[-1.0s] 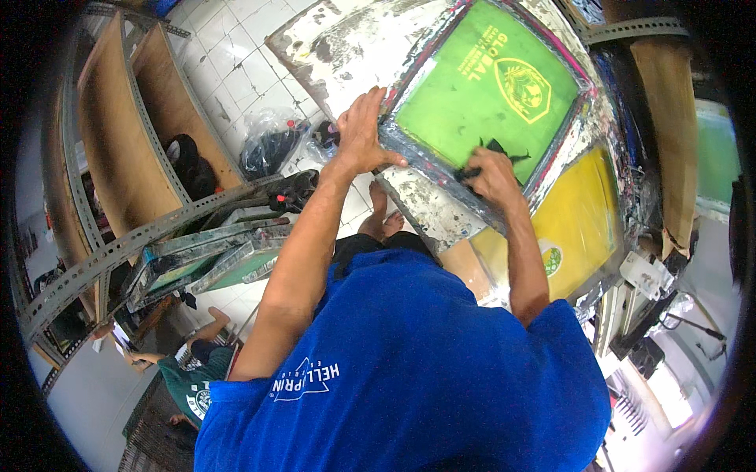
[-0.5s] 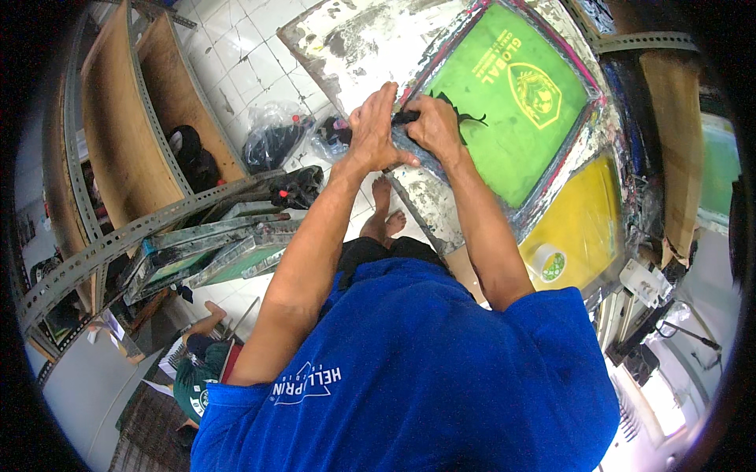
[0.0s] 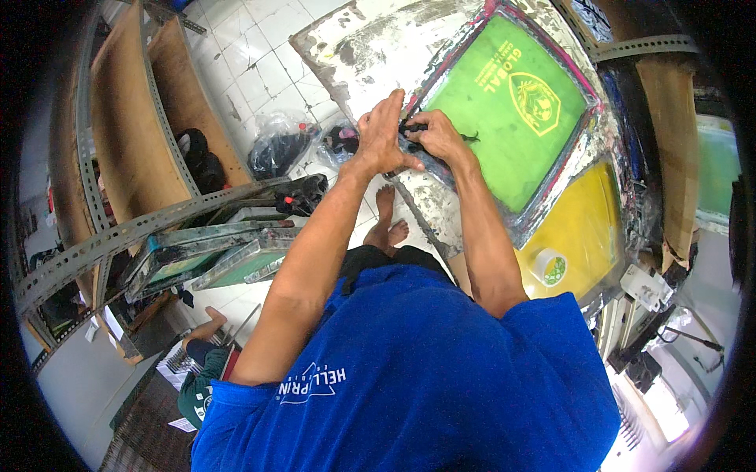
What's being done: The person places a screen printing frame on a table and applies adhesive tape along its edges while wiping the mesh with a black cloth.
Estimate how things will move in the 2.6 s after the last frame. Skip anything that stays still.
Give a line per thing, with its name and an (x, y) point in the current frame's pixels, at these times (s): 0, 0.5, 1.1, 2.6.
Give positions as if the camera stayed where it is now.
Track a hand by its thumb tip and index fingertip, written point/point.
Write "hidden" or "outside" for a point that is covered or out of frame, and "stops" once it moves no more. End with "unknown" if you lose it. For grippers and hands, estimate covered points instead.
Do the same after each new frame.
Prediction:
black cloth: (435, 129) (466, 156) (544, 207) (520, 186)
left hand: (418, 172)/(398, 93) (418, 169)/(414, 99) (420, 168)/(416, 143) (422, 172)/(414, 134)
right hand: (410, 135)/(407, 126) (450, 164)/(445, 159) (516, 219)/(520, 214) (512, 204)/(506, 198)

